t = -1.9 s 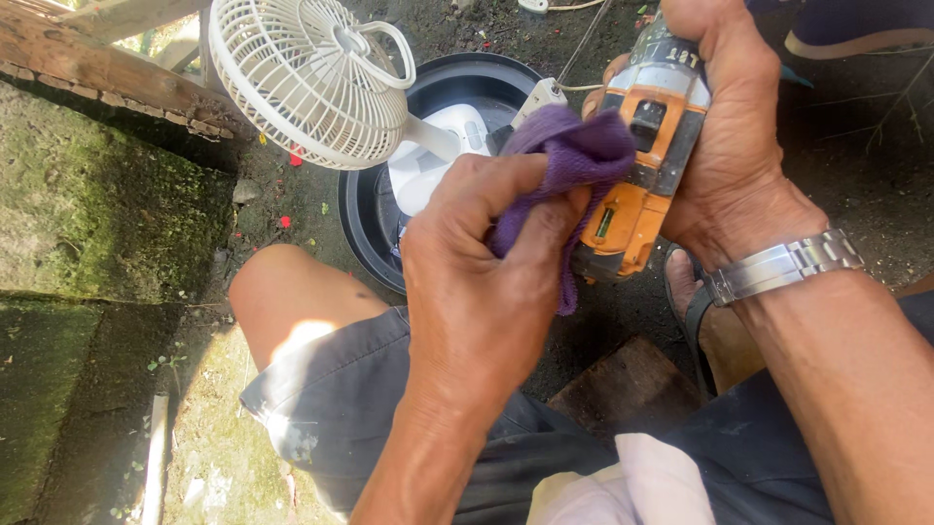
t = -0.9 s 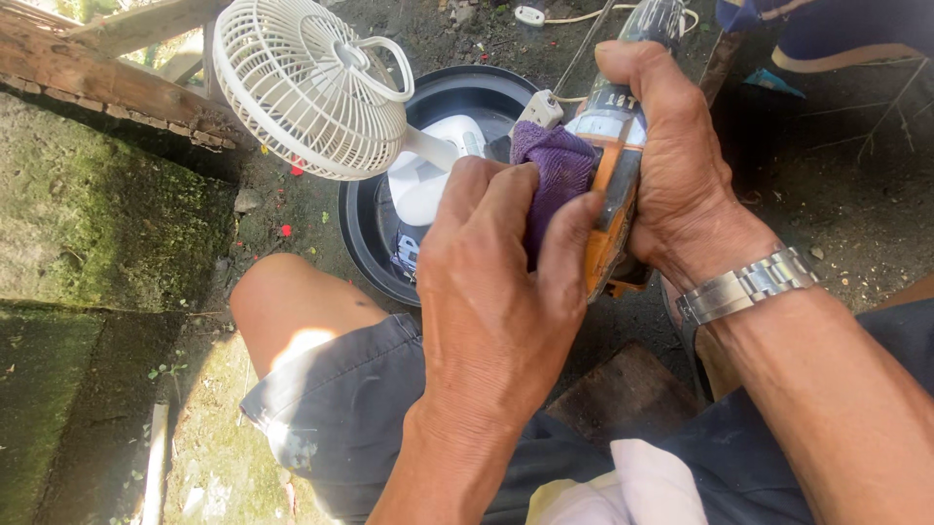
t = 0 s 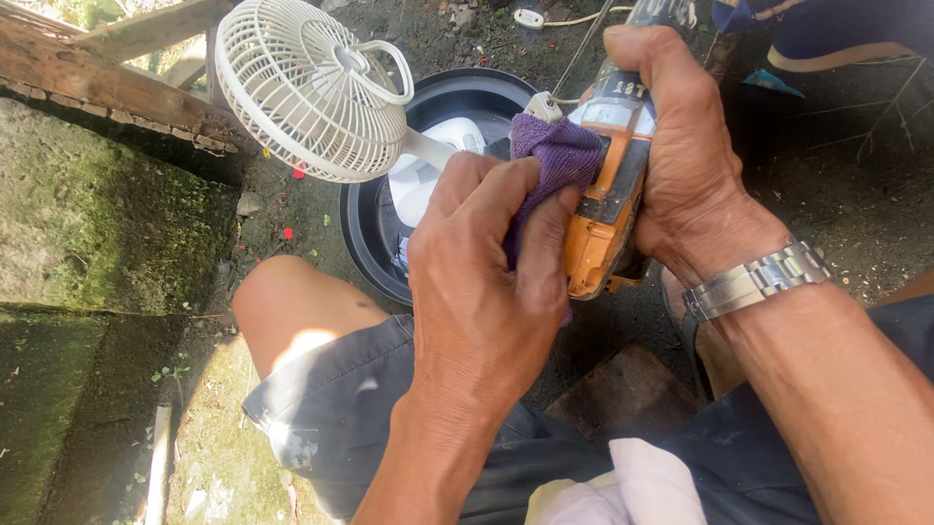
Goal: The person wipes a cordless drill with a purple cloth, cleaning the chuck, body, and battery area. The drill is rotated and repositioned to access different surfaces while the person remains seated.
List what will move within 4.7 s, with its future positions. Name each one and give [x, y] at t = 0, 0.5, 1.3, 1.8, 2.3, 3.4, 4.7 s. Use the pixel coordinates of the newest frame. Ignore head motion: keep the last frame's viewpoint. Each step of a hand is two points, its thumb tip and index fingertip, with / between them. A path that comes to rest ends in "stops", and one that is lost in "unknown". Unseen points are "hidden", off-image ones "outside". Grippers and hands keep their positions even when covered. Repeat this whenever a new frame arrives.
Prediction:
orange and black cordless drill: [610, 168] [602, 175] [592, 185] [590, 212] [582, 227] [587, 204] [588, 206]
purple cloth: [552, 168] [544, 164] [514, 220] [553, 173] [538, 191] [530, 188] [530, 169]
left hand: [556, 198]/[544, 179] [540, 180]/[557, 159] [493, 193]/[492, 183] [536, 195]/[548, 168] [483, 224]/[506, 193] [520, 209]/[523, 191] [551, 87]/[551, 89]
right hand: [625, 35]/[594, 79] [618, 42]/[594, 86] [601, 59]/[582, 106] [568, 70]/[542, 131] [550, 101]/[524, 152] [566, 60]/[543, 136] [602, 26]/[540, 104]

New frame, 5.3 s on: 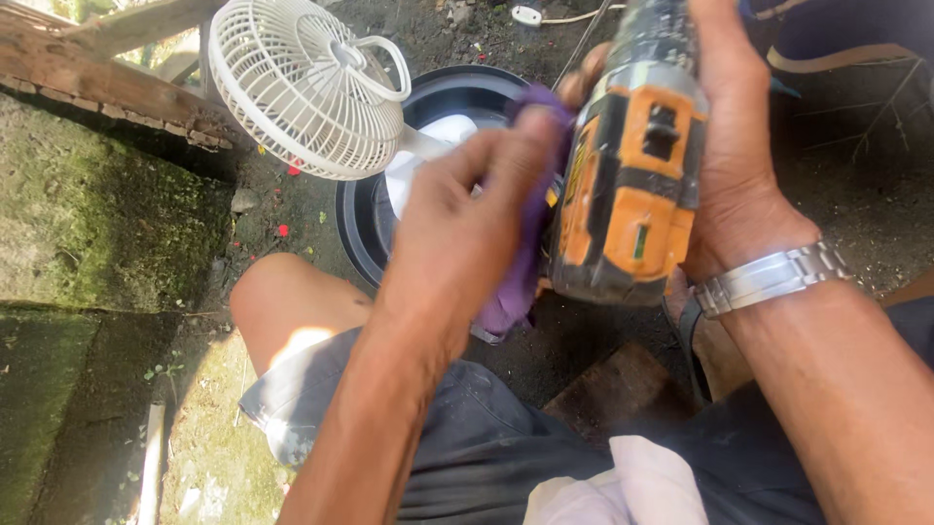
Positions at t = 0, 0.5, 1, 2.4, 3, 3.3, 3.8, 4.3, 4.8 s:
orange and black cordless drill: [635, 153] [594, 149] [626, 119] [623, 150] [655, 120] [650, 120] [630, 139] [615, 158] [616, 151]
purple cloth: [528, 211] [538, 281] [553, 136] [566, 197] [455, 174] [546, 151] [567, 203] [561, 189] [508, 261]
left hand: [530, 151]/[548, 177] [522, 148]/[546, 182] [526, 104]/[531, 79] [573, 130]/[578, 106] [382, 118]/[417, 96] [565, 153]/[568, 138] [562, 182]/[548, 192] [540, 121]/[533, 145] [515, 232]/[501, 248]
right hand: outside/[607, 64] [660, 13]/[583, 82] outside/[609, 40] [626, 37]/[605, 76] [734, 24]/[649, 42] [697, 32]/[626, 38] [660, 30]/[592, 46] [619, 63]/[577, 77] [665, 60]/[590, 42]

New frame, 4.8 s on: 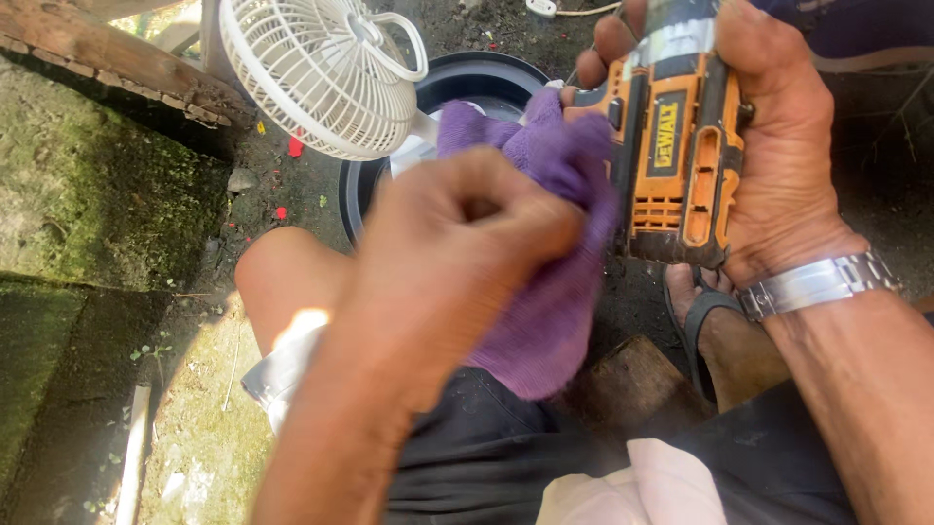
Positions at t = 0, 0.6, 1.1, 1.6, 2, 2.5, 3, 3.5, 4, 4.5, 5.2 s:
orange and black cordless drill: [665, 131] [598, 175] [617, 181] [675, 160] [664, 141] [668, 145] [671, 165] [669, 156] [656, 170] [683, 163] [676, 158]
purple cloth: [543, 241] [459, 196] [492, 199] [594, 119] [513, 147] [526, 136] [588, 163] [547, 148] [475, 172] [544, 157] [545, 166]
left hand: [554, 210]/[536, 226] [410, 117]/[422, 144] [495, 89]/[512, 107] [633, 101]/[638, 91] [624, 210]/[632, 176] [631, 168]/[617, 189] [647, 145]/[633, 170] [630, 156]/[613, 181] [425, 83]/[458, 109] [627, 201]/[620, 197] [619, 214]/[625, 197]
right hand: [742, 29]/[647, 12] [640, 78]/[582, 110] [657, 19]/[589, 70] [703, 7]/[638, 58] [698, 24]/[658, 71] [721, 11]/[681, 43] [711, 26]/[667, 71] [720, 37]/[679, 65] [736, 42]/[693, 57] [716, 54]/[666, 77] [696, 38]/[678, 69]

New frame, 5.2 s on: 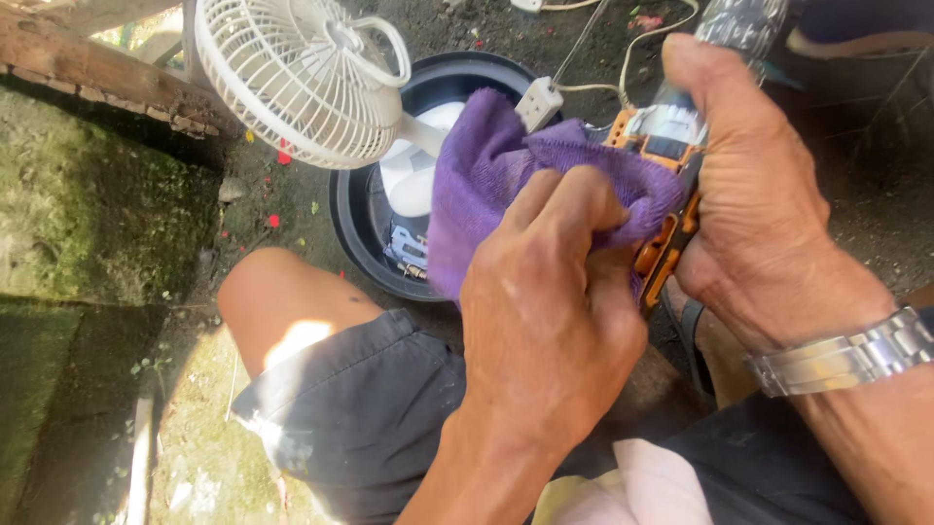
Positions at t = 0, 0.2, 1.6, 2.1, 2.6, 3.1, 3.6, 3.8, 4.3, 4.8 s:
orange and black cordless drill: [664, 157] [664, 159] [665, 147] [684, 132] [663, 151] [636, 237] [623, 259] [620, 269] [591, 260] [590, 264]
purple cloth: [525, 172] [471, 175] [538, 191] [595, 178] [551, 207] [499, 251] [499, 263] [492, 258] [476, 260] [479, 267]
left hand: [604, 221]/[610, 205] [613, 168]/[607, 158] [469, 131]/[510, 121] [581, 169]/[558, 186] [518, 147]/[529, 161] [569, 203]/[600, 220] [515, 227]/[565, 233] [545, 224]/[579, 254] [527, 207]/[573, 235] [520, 218]/[563, 220]
right hand: [683, 30]/[664, 62] [669, 51]/[654, 78] [776, 26]/[698, 35] [768, 18]/[708, 36] [782, 32]/[741, 49] [660, 158]/[684, 174] [642, 185]/[679, 172] [612, 205]/[653, 185] [558, 240]/[566, 217] [593, 205]/[606, 207]

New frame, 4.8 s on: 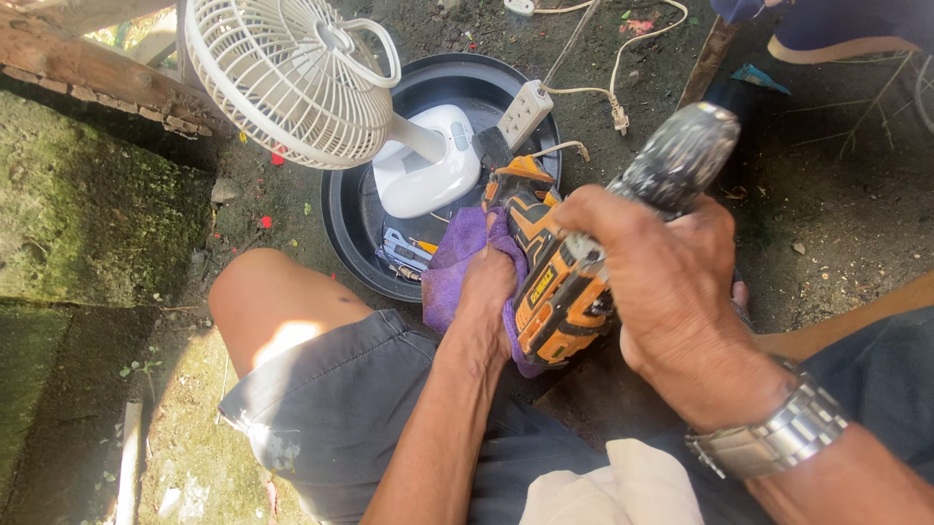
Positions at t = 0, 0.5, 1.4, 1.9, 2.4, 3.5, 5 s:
orange and black cordless drill: [572, 262] [564, 257] [564, 251] [556, 257] [558, 255] [552, 261] [550, 254]
purple cloth: [467, 270] [459, 263] [466, 244] [457, 257] [457, 265] [462, 253] [475, 240]
left hand: [506, 221]/[549, 222] [501, 204]/[560, 218] [510, 199]/[524, 199] [484, 219]/[513, 225] [509, 234]/[536, 224] [470, 216]/[496, 212] [446, 218]/[480, 207]
right hand: [572, 205]/[585, 207] [523, 252]/[538, 215] [525, 249]/[544, 210] [519, 254]/[534, 232] [593, 187]/[600, 190] [604, 187]/[605, 199] [615, 185]/[613, 203]

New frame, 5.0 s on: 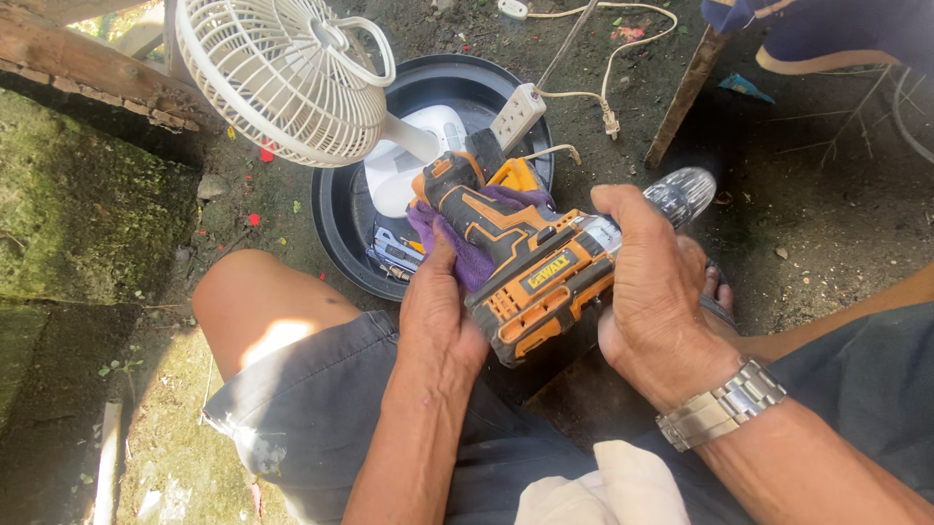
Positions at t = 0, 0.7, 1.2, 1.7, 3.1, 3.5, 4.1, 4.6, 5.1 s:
orange and black cordless drill: [543, 260] [533, 264] [539, 257] [592, 221] [615, 289] [607, 297] [622, 287] [626, 268] [623, 271]
purple cloth: [467, 245] [485, 235] [479, 256] [465, 235] [495, 251] [483, 251] [507, 253] [500, 251] [509, 252]
left hand: [438, 223]/[473, 211] [433, 205]/[466, 195] [432, 193]/[483, 194] [412, 189]/[452, 183] [519, 263]/[524, 240] [530, 245]/[538, 229] [528, 241]/[522, 236] [451, 241]/[465, 216] [524, 227]/[505, 218]
right hand: [608, 192]/[604, 209] [540, 222]/[558, 214] [559, 202]/[580, 212] [672, 161]/[673, 175] [580, 224]/[604, 215] [564, 236]/[588, 217] [587, 203]/[616, 180] [622, 178]/[638, 176] [602, 189]/[638, 184]

